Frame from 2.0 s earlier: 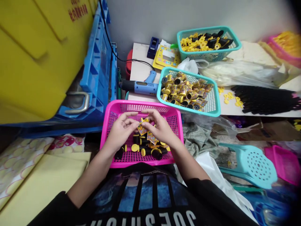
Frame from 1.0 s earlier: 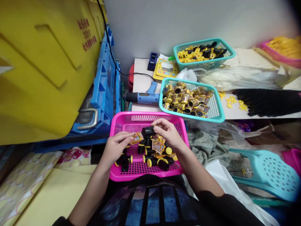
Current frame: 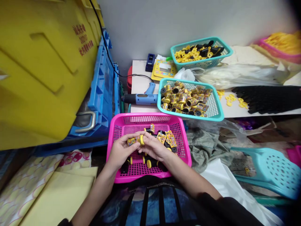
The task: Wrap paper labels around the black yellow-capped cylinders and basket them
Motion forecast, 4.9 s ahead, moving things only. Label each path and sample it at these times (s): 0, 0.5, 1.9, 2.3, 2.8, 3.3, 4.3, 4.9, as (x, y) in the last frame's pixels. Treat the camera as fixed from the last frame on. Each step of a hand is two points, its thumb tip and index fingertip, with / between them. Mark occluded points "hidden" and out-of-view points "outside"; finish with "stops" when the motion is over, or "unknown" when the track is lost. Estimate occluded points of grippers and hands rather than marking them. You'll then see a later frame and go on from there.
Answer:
yellow printed label sleeve: hidden hidden (153, 138) (146, 135) (131, 130) (127, 131) (137, 134) (137, 141)
black cylinder with yellow cap: hidden hidden hidden hidden hidden hidden (144, 131) (142, 140)
left hand: (141, 144)/(140, 135) (141, 143)/(139, 135) (150, 140)/(148, 132) (144, 134)/(140, 134) (130, 128)/(128, 125) (125, 129)/(124, 126) (136, 134)/(135, 129) (147, 144)/(143, 134)
right hand: (143, 138)/(137, 136) (148, 132)/(138, 133) (155, 137)/(147, 127) (150, 134)/(148, 124) (143, 121)/(141, 121) (133, 133)/(131, 132) (146, 134)/(145, 128) (146, 137)/(139, 134)

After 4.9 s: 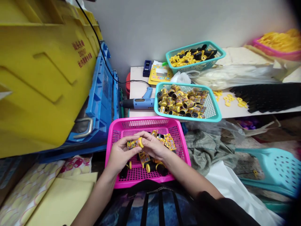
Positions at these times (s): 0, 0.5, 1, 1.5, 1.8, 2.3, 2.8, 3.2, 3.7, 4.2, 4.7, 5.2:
yellow printed label sleeve: (132, 144) (134, 143) (183, 99) hidden hidden hidden hidden hidden hidden hidden hidden hidden
black cylinder with yellow cap: (137, 143) (138, 142) (186, 98) hidden hidden hidden hidden hidden hidden hidden hidden hidden
yellow printed label sleeve: hidden hidden (152, 136) (152, 135) (146, 137) (133, 138) (127, 141) (128, 138) (132, 141) (130, 145) (133, 148) (135, 148)
black cylinder with yellow cap: hidden hidden hidden hidden hidden hidden (144, 133) (143, 131) (141, 137) (137, 143) (139, 148) (141, 147)
left hand: (142, 147)/(139, 138) (137, 144)/(136, 138) (134, 140)/(135, 131) (130, 139)/(133, 135) (147, 144)/(147, 135) (133, 135)/(131, 132) (129, 139)/(129, 135) (126, 137)/(128, 135) (132, 138)/(133, 137) (139, 147)/(137, 138) (141, 150)/(141, 142) (142, 148)/(143, 140)
right hand: (141, 141)/(135, 138) (139, 151)/(136, 136) (179, 104)/(188, 93) (155, 141)/(154, 141) (151, 141)/(142, 131) (141, 128)/(138, 125) (142, 135)/(141, 130) (145, 134)/(145, 126) (141, 140)/(142, 135) (141, 141)/(135, 137) (141, 147)/(137, 139) (147, 145)/(139, 137)

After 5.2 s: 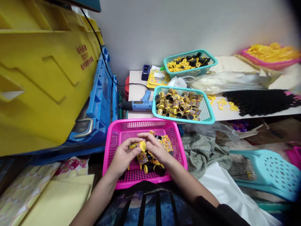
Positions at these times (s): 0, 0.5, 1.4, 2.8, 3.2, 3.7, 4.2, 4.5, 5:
yellow printed label sleeve: (135, 146) (172, 110) hidden hidden hidden hidden hidden hidden hidden
black cylinder with yellow cap: (140, 146) (177, 111) hidden hidden hidden hidden hidden hidden hidden
yellow printed label sleeve: hidden hidden (146, 142) (124, 143) (124, 143) (127, 146) (147, 126) hidden hidden
black cylinder with yellow cap: hidden hidden hidden (132, 137) (130, 141) (132, 145) (150, 127) hidden hidden
left hand: (141, 147)/(142, 140) (136, 139)/(136, 129) (143, 145)/(143, 136) (123, 142)/(125, 138) (130, 145)/(129, 136) (136, 148)/(134, 140) (139, 141)/(134, 126) (133, 140)/(133, 132) (134, 141)/(136, 137)
right hand: (146, 145)/(138, 138) (172, 115)/(175, 107) (145, 144)/(146, 145) (134, 139)/(134, 133) (130, 145)/(132, 138) (135, 143)/(131, 141) (149, 132)/(149, 123) (171, 118)/(172, 112) (153, 140)/(155, 141)

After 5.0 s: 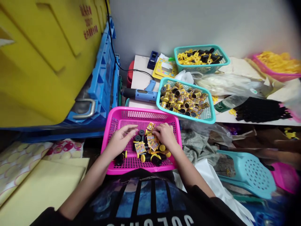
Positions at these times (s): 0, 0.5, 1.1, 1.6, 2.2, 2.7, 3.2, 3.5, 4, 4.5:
yellow printed label sleeve: (154, 131) (148, 130) (128, 124) (131, 128) (137, 130) (139, 133) (142, 137) (143, 140) (187, 96) hidden
black cylinder with yellow cap: hidden hidden (135, 144) (150, 121) (145, 127) (144, 133) (146, 137) (147, 141) (190, 99) hidden
yellow printed label sleeve: hidden hidden hidden hidden hidden hidden hidden hidden (159, 124) (152, 126)
left hand: (136, 130)/(138, 126) (145, 130)/(145, 124) (128, 121)/(127, 119) (130, 125)/(130, 123) (138, 128)/(138, 124) (147, 136)/(144, 129) (148, 141)/(147, 132) (151, 147)/(151, 137) (147, 134)/(146, 118) (132, 127)/(133, 123)
right hand: (153, 132)/(155, 133) (147, 131)/(147, 127) (135, 141)/(133, 142) (150, 119)/(150, 117) (146, 131)/(146, 124) (151, 129)/(140, 129) (154, 132)/(142, 128) (155, 141)/(144, 133) (190, 105)/(193, 98) (152, 131)/(154, 131)

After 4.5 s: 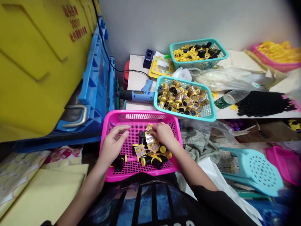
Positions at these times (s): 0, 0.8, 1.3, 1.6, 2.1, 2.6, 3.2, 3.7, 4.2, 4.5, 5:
yellow printed label sleeve: (150, 128) (132, 131) (117, 131) (115, 134) (123, 137) (127, 135) (125, 140) (125, 138) (134, 140) (187, 94) hidden
black cylinder with yellow cap: hidden hidden hidden (132, 137) (137, 134) (135, 135) (132, 139) (131, 137) (138, 139) (191, 93) hidden
left hand: (128, 131)/(130, 127) (137, 133)/(134, 124) (121, 128)/(118, 122) (117, 131)/(118, 129) (122, 133)/(124, 132) (124, 133)/(127, 131) (136, 145)/(134, 134) (129, 139)/(131, 133) (136, 139)/(137, 128) (129, 133)/(130, 125) (125, 132)/(128, 130)
right hand: (151, 133)/(153, 133) (134, 131)/(135, 121) (128, 152)/(130, 145) (129, 138)/(129, 134) (140, 132)/(140, 129) (136, 133)/(138, 132) (138, 135)/(132, 133) (139, 141)/(134, 130) (137, 146)/(138, 135) (187, 100)/(195, 93) (151, 132)/(153, 130)

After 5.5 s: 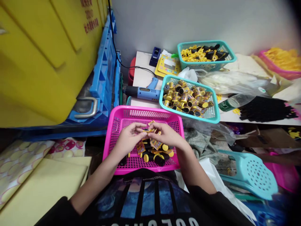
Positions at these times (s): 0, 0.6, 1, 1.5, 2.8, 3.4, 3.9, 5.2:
yellow printed label sleeve: (150, 130) (139, 128) (130, 125) (132, 129) (131, 134) (142, 136) (183, 142) hidden
black cylinder with yellow cap: hidden hidden hidden (150, 122) (136, 134) (142, 135) (172, 139) hidden
left hand: (146, 133)/(145, 126) (138, 125)/(134, 117) (127, 122)/(128, 120) (129, 125)/(130, 124) (139, 136)/(138, 129) (150, 139)/(147, 129) (180, 145)/(181, 136) (113, 150)/(105, 137)
right hand: (147, 134)/(148, 134) (144, 122)/(143, 115) (139, 130)/(139, 128) (151, 123)/(151, 116) (142, 133)/(137, 130) (149, 132)/(143, 129) (183, 136)/(169, 129) (182, 119)/(184, 113)

